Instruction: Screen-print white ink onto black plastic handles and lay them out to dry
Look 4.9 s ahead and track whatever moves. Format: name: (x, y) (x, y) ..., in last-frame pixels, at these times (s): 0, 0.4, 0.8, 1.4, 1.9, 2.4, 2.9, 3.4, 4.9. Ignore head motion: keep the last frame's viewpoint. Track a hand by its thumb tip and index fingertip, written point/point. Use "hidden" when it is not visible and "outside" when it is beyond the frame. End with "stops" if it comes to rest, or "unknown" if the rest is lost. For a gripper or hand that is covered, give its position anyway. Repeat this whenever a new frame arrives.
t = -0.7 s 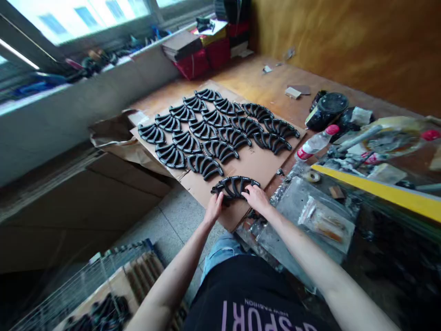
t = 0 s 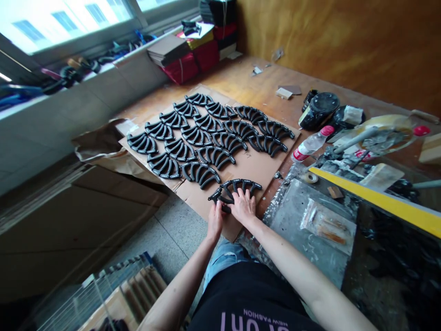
bunch of black plastic handles: (237, 188) (259, 161) (260, 158) (276, 169) stops
black plastic handle: (220, 202) (232, 182) (236, 187) (249, 197) (267, 209) (264, 207) stops
black plastic handle: hidden hidden hidden hidden (398, 258) (333, 227) hidden hidden (339, 228)
hinged screen-printing frame: (379, 200) (379, 200) (379, 200) (379, 200) (379, 200) outside (331, 252) (316, 241) (399, 219)
small squeegee: hidden hidden hidden (387, 183) (387, 183) (387, 183) (384, 206) (375, 225) outside
left hand: (219, 200)/(224, 202) (233, 181)/(238, 187) (237, 187)/(235, 195) (248, 198)/(241, 200) (261, 206)/(256, 212) (363, 179)/(353, 191) (300, 225)/(289, 203) (292, 218)/(284, 204) (343, 210)/(332, 205)
right hand: (230, 202)/(233, 196) (247, 170)/(252, 166) (245, 167)/(250, 162) (386, 260)/(372, 242) (392, 265)/(387, 252) (341, 240)/(334, 226) (379, 219)/(395, 198) (358, 217)/(353, 212) (340, 237)/(339, 231)

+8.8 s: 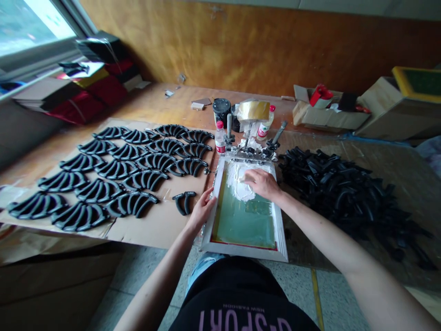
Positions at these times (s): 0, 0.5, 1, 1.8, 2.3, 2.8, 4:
black plastic handle: hidden (249, 190) (212, 206) (182, 187) (176, 181) (166, 214) (202, 203)
black plastic handle: hidden hidden hidden (312, 197) (296, 196) (262, 189) (248, 189)
hinged screen-printing frame: (246, 208) (282, 161) (260, 164) stops
small squeegee: (245, 178) (255, 144) stops
left hand: (217, 197)/(213, 189) (203, 149)/(214, 150) (212, 205)/(213, 209) (171, 195)/(174, 190) (178, 188)/(175, 185) (165, 218)/(169, 217) (207, 212)/(208, 212)
right hand: (245, 183)/(243, 178) (267, 185)/(268, 178) (255, 207)/(249, 207) (307, 197)/(305, 191) (288, 198)/(291, 194) (260, 193)/(262, 189) unknown

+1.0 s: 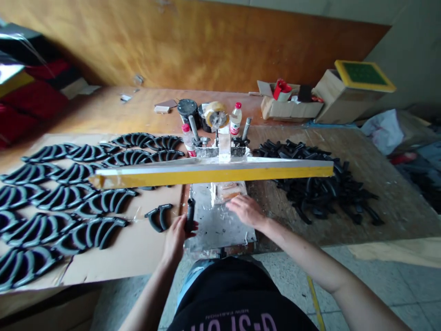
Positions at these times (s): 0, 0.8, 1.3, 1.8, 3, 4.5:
black plastic handle: (190, 216) (153, 202) (145, 197) (139, 236) (177, 216) (200, 228)
black plastic handle: hidden (286, 185) (270, 188) (239, 187) (226, 190) (226, 190)
left hand: (187, 216)/(191, 219) (140, 214)/(143, 208) (147, 205)/(143, 202) (136, 242)/(141, 239) (180, 226)/(183, 224) (199, 235)/(198, 230)
right hand: (233, 207)/(227, 209) (281, 186)/(279, 181) (263, 192)/(266, 187) (236, 192)/(238, 187) unknown

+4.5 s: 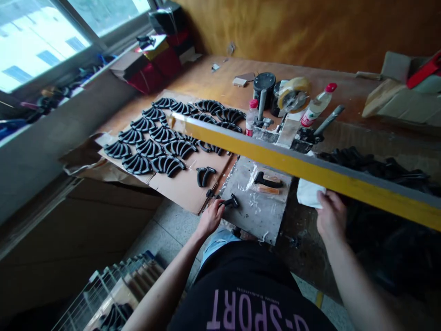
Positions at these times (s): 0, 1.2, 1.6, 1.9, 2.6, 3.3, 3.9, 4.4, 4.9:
black plastic handle: (229, 201) (230, 202) (230, 200) (231, 201) hidden hidden hidden (292, 217) (324, 203)
white wiping cloth: hidden (247, 209) (238, 205) (258, 231) (313, 149) (314, 152) hidden hidden hidden
left hand: (226, 206)/(227, 202) (224, 207)/(226, 198) (224, 207)/(226, 199) (225, 207)/(226, 199) (221, 207)/(222, 210) (224, 206)/(224, 201) (222, 205)/(225, 209) (284, 218)/(286, 212) (281, 208)/(283, 201)

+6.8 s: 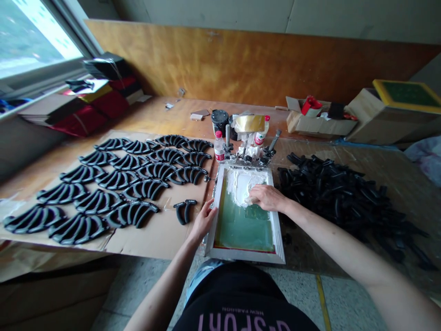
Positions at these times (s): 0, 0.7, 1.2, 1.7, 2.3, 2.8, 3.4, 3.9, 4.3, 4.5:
black plastic handle: hidden hidden hidden (284, 205) (245, 194) hidden hidden hidden (248, 194) (247, 194)
black plastic handle: hidden hidden (222, 204) (199, 209) (171, 215) stops
hinged screen-printing frame: (245, 212) (256, 200) (254, 169) (254, 169) (268, 172) (246, 211) (245, 211) (248, 213) (275, 172) (277, 172)
small squeegee: (252, 196) (253, 154) (253, 154) (253, 154) (253, 154) (251, 168) (249, 196) (252, 166) (251, 156) (251, 156)
left hand: (217, 207)/(215, 201) (207, 180)/(214, 181) (228, 207)/(231, 213) unknown
right hand: (254, 199)/(252, 202) (278, 166)/(277, 161) (237, 214)/(236, 213) (286, 213)/(283, 206) (251, 200)/(246, 193) (253, 175)/(252, 163) (252, 197)/(249, 200) (252, 170)/(250, 157) (268, 186)/(268, 182) (254, 199)/(254, 194)

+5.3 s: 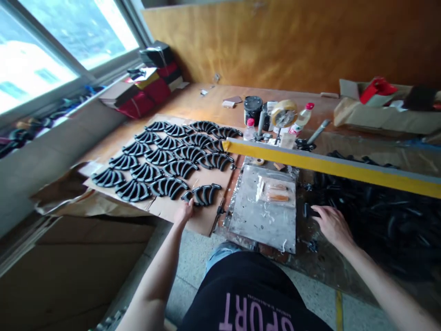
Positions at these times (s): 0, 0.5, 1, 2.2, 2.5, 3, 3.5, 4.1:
black plastic handle: (219, 195) (190, 198) (190, 198) (190, 198) (190, 198) (190, 198) (190, 198) (192, 195)
black plastic handle: (308, 211) (268, 188) hidden hidden hidden (258, 191) (184, 208) (184, 201)
hinged screen-printing frame: (331, 167) (303, 159) (278, 211) (272, 209) (293, 198) (321, 168) stops
small squeegee: (287, 142) (287, 142) (287, 142) (273, 173) (284, 145) stops
right hand: (314, 217)/(307, 209) (270, 193)/(268, 187) unknown

